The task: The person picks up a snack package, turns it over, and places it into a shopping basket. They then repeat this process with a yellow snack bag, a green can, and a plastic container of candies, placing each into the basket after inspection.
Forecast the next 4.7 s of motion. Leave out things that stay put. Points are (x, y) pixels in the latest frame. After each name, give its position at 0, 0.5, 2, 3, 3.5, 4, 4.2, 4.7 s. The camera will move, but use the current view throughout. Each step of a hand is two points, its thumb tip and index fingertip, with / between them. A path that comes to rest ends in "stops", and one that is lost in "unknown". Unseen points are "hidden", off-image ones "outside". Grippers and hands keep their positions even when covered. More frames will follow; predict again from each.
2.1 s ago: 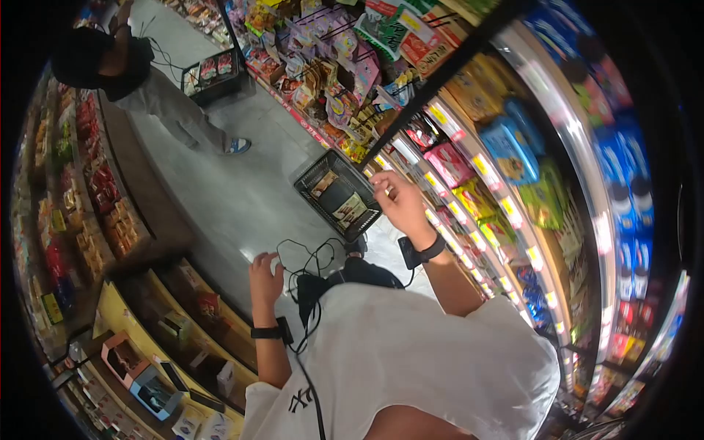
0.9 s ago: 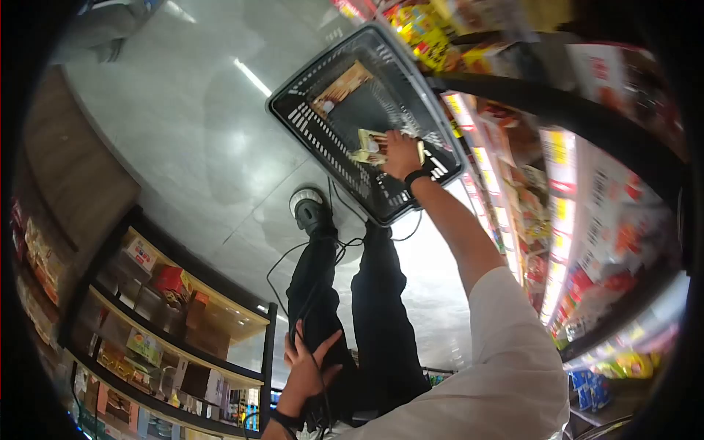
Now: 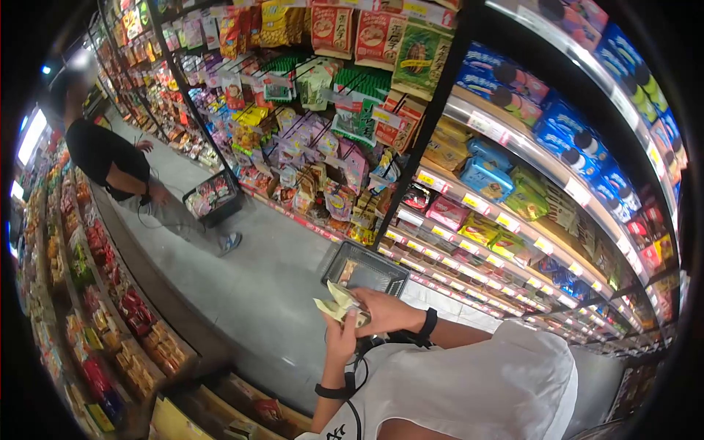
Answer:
cream Franzzi cookie pack: (345, 300) (411, 313) (494, 405) (477, 399) (525, 398) (534, 409) (529, 405) (504, 382)
cream Franzzi cookie pack: (334, 312) (360, 340) (443, 426) (443, 409) (487, 413) (495, 419) (491, 416) (464, 398)
left hand: (354, 312)/(336, 296) (369, 332)/(365, 319) (455, 411)/(458, 418) (455, 394)/(458, 389) (504, 391)/(497, 395) (512, 400)/(502, 408) (507, 395)/(499, 403) (478, 376)/(469, 388)
right hand: (354, 330)/(348, 292) (415, 334)/(417, 307) (502, 408)/(493, 395) (489, 408)/(485, 396) (539, 420)/(551, 400) (547, 426)/(555, 414) (544, 422)/(549, 410) (525, 397)/(528, 384)

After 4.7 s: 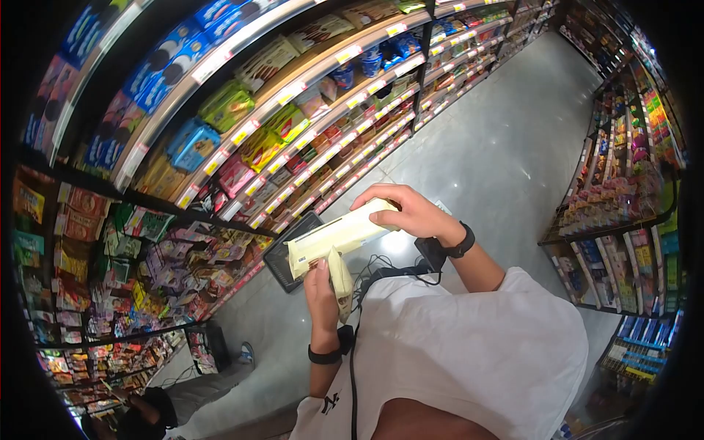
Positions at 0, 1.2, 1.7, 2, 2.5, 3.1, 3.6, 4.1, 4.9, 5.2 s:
cream Franzzi cookie pack: (340, 235) (453, 165) (455, 152) (389, 144) (291, 66) (267, 81) (273, 71) (285, 54) (277, 73) (277, 73)
cream Franzzi cookie pack: (341, 282) (410, 223) (405, 209) (357, 205) (296, 218) (271, 239) (274, 229) (302, 186) (296, 167) (288, 141)
left hand: (316, 261)/(337, 269) (388, 193)/(406, 199) (377, 181)/(397, 185) (327, 183)/(355, 188) (275, 204)/(300, 201) (246, 231)/(267, 224) (251, 215)/(273, 213) (279, 176)/(301, 171) (267, 162)/(288, 160) (261, 144)/(271, 140)
right hand: (374, 219)/(356, 210) (479, 164)/(466, 152) (485, 151)/(459, 137) (422, 161)/(389, 128) (297, 79)/(288, 60) (264, 82)/(258, 74) (269, 73)/(264, 65) (297, 46)/(301, 38) (301, 70)/(297, 55) (315, 145)/(302, 138)

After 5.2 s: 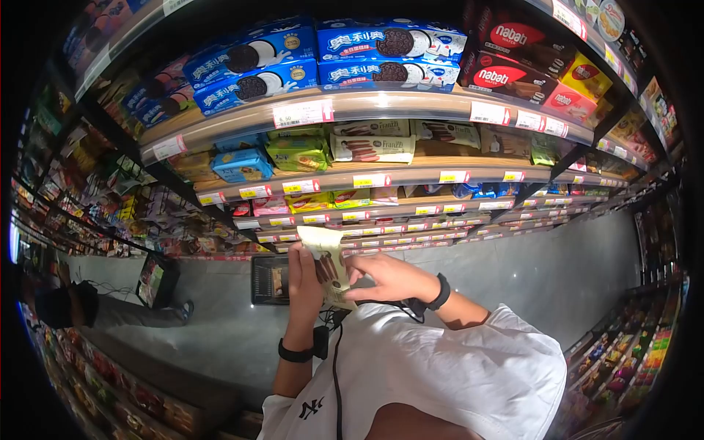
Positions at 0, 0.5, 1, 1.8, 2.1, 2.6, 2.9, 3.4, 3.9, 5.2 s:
cream Franzzi cookie pack: (329, 267) (357, 264) (361, 257) (373, 239) (369, 244) (354, 261) (336, 267) (321, 268) (408, 215) (441, 151)
left hand: (301, 251)/(314, 246) (346, 271)/(334, 240) (359, 262)/(348, 233) (354, 275)/(342, 249) (350, 277)/(337, 252) (335, 282)/(320, 263) (316, 288)/(302, 270) (300, 290)/(290, 274) (379, 247)/(387, 235) (417, 248)/(415, 236)
right hand: (349, 296)/(343, 273) (362, 259)/(349, 256) (370, 259)/(363, 267) (384, 253)/(374, 254) (377, 258)/(367, 246) (358, 268)/(347, 244) (341, 273)/(329, 254) (328, 274)/(316, 264) (426, 217)/(414, 212) (441, 152)/(433, 136)

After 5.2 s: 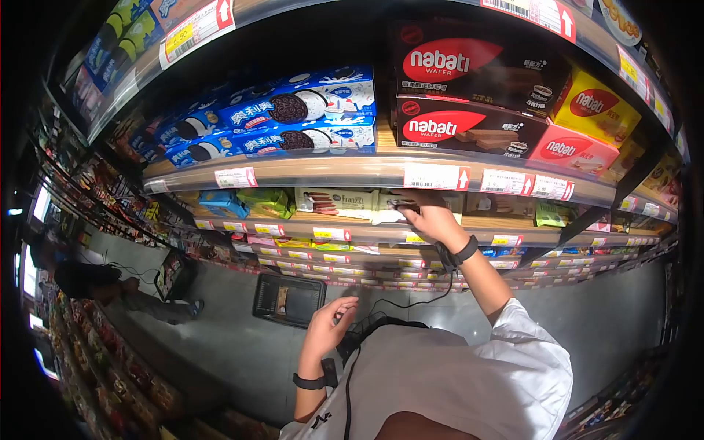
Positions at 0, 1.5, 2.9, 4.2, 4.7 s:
tan Franzzi cookie pack: (282, 299) (282, 299) (282, 299) (257, 302) (214, 285)
left hand: (353, 312)/(355, 299) (262, 432)/(261, 425) (164, 320)/(166, 317) (219, 356)/(220, 344) (199, 328)/(201, 324)
right hand: (404, 212)/(398, 192) (245, 422)/(241, 419) (194, 294)/(200, 291) (252, 300)/(261, 308) (208, 289)/(217, 294)

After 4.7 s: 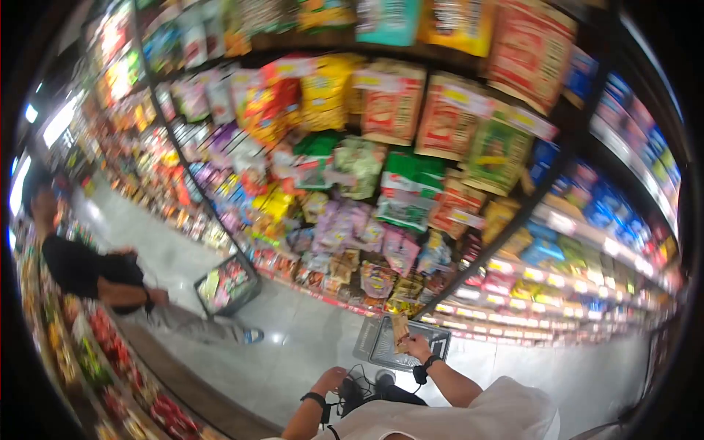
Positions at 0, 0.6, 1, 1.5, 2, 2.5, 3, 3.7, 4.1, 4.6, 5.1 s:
tan Franzzi cookie pack: (400, 331) (512, 383) (571, 404) (614, 369) (632, 384) hidden (638, 359) (641, 328) (639, 334) (635, 346) (620, 375)
left hand: (341, 382)/(346, 377) (517, 366)/(510, 361) (573, 396)/(579, 384) (609, 367)/(615, 353) (625, 383)/(630, 370) (632, 390)/(638, 376) (634, 360)/(636, 344) (639, 333)/(635, 320) (639, 338)/(635, 325) (632, 353)/(629, 346) (616, 383)/(609, 388)
right hand: (400, 337)/(405, 342) (514, 402)/(517, 403) (563, 420)/(569, 418) (613, 377)/(622, 372) unknown

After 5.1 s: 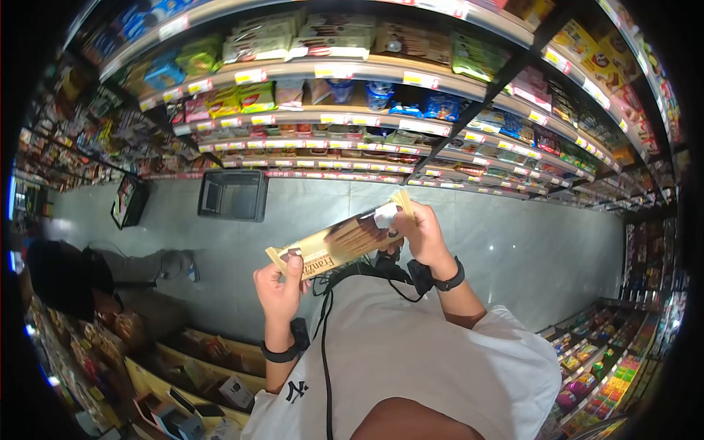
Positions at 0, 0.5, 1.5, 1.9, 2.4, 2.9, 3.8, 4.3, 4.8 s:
tan Franzzi cookie pack: (341, 241) (316, 258) (464, 154) (452, 137) (404, 78) (390, 79) (418, 58) stops
left hand: (295, 254)/(305, 260) (274, 285)/(264, 264) (440, 173)/(424, 126) (429, 140)/(410, 109) (403, 84)/(389, 63) (365, 93)/(376, 67) (342, 83)/(346, 71) (365, 95)/(369, 97) (436, 137)/(434, 134)
right hand: (393, 212)/(382, 220) (350, 258)/(334, 207) (487, 170)/(495, 129) (480, 146)/(479, 124) (422, 124)/(415, 74) (395, 81)/(411, 50) (432, 57)/(448, 56) (463, 78)/(466, 68) (505, 147)/(503, 143)

